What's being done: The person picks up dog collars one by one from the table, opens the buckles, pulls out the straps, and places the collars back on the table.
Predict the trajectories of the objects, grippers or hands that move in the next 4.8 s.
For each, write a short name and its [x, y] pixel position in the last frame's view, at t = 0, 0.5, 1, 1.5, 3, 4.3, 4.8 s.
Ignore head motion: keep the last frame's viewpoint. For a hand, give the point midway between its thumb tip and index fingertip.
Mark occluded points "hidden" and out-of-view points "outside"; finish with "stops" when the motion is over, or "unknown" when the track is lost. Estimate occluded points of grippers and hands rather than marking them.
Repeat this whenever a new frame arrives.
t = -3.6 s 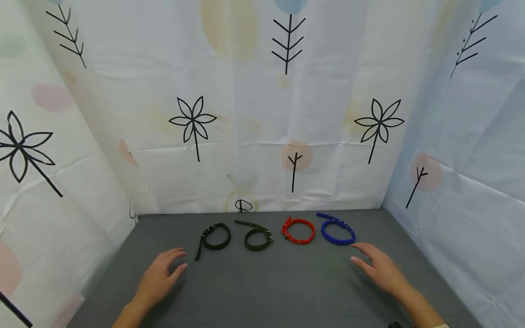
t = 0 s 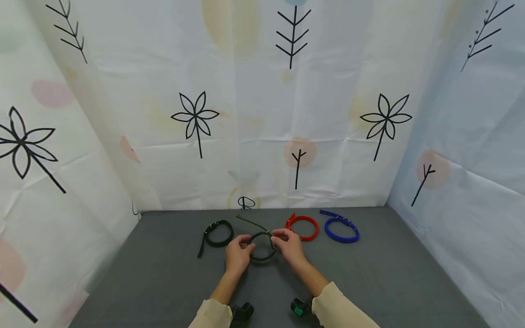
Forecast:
olive green dog collar: [262, 244] [267, 252] [269, 256] [272, 259] stops
left hand: [251, 242] [256, 249] [257, 254] [264, 256] [269, 258] [272, 256] [273, 255]
right hand: [271, 237] [275, 244] [276, 253] stops

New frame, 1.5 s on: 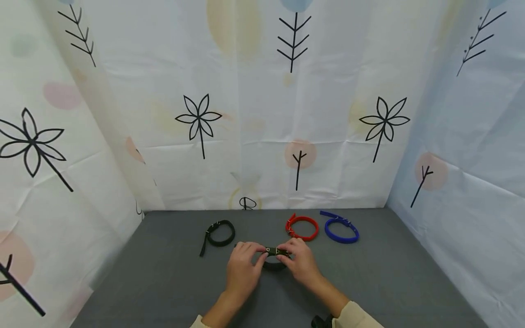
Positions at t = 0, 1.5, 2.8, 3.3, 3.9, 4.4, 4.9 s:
right hand: [275, 256] [275, 250] [276, 255] [274, 254] [278, 248] [285, 242] [276, 253]

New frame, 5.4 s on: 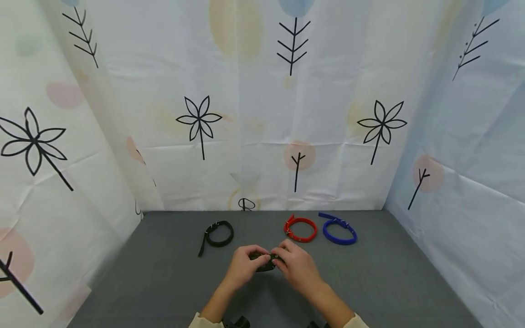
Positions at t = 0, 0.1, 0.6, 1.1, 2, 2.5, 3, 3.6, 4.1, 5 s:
olive green dog collar: [266, 261] [266, 261] [268, 261] [270, 259] [276, 257] [277, 254] [277, 254] [281, 255] [281, 256] [274, 262]
left hand: [269, 258] [269, 257] [266, 255] [265, 256] [272, 255] [275, 259] [273, 261] [277, 264] [278, 266] [277, 256]
right hand: [270, 262] [270, 260] [277, 253] [287, 245] [286, 248] [282, 249] [279, 256] [287, 251] [285, 251] [279, 259]

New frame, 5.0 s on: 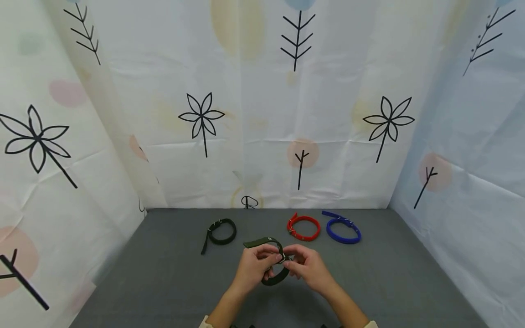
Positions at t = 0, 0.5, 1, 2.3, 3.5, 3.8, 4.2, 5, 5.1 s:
olive green dog collar: [276, 261] [278, 264] [276, 264] [273, 266] [277, 272] stops
left hand: [280, 256] [280, 257] [277, 252] [270, 251] [275, 258] [275, 257] [274, 256] [277, 259] [278, 260]

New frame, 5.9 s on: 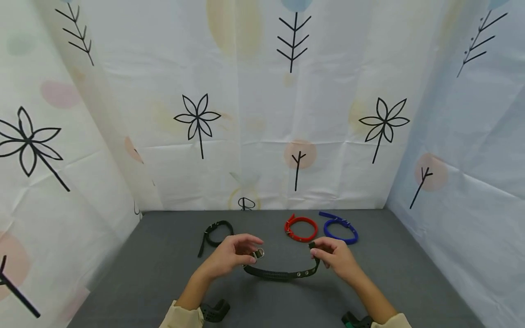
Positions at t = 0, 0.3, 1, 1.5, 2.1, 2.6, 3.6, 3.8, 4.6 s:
olive green dog collar: [281, 275] [284, 272] [287, 267] [288, 258] stops
red dog collar: [302, 229] [302, 229] [302, 229] [302, 229] [302, 229] [302, 229] [302, 229] [298, 229] [289, 238]
left hand: [258, 253] [242, 239] [228, 248] [226, 251] stops
right hand: [310, 251] [333, 243] [352, 252] [354, 255] [357, 254] [351, 237] [307, 217] [303, 219] [297, 232]

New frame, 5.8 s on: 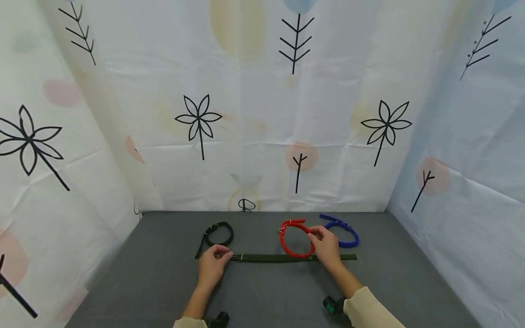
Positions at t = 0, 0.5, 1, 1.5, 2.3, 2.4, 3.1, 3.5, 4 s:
red dog collar: [296, 240] [289, 251] [283, 254] [281, 257] [276, 261] [276, 262] [276, 259] [276, 262] [274, 263]
left hand: [229, 254] [257, 255] [269, 257] [269, 255] [271, 258] [272, 258] [277, 263] [275, 265] [272, 265]
right hand: [307, 233] [301, 246] [296, 251] [294, 256] [286, 253] [282, 254] [276, 261] stops

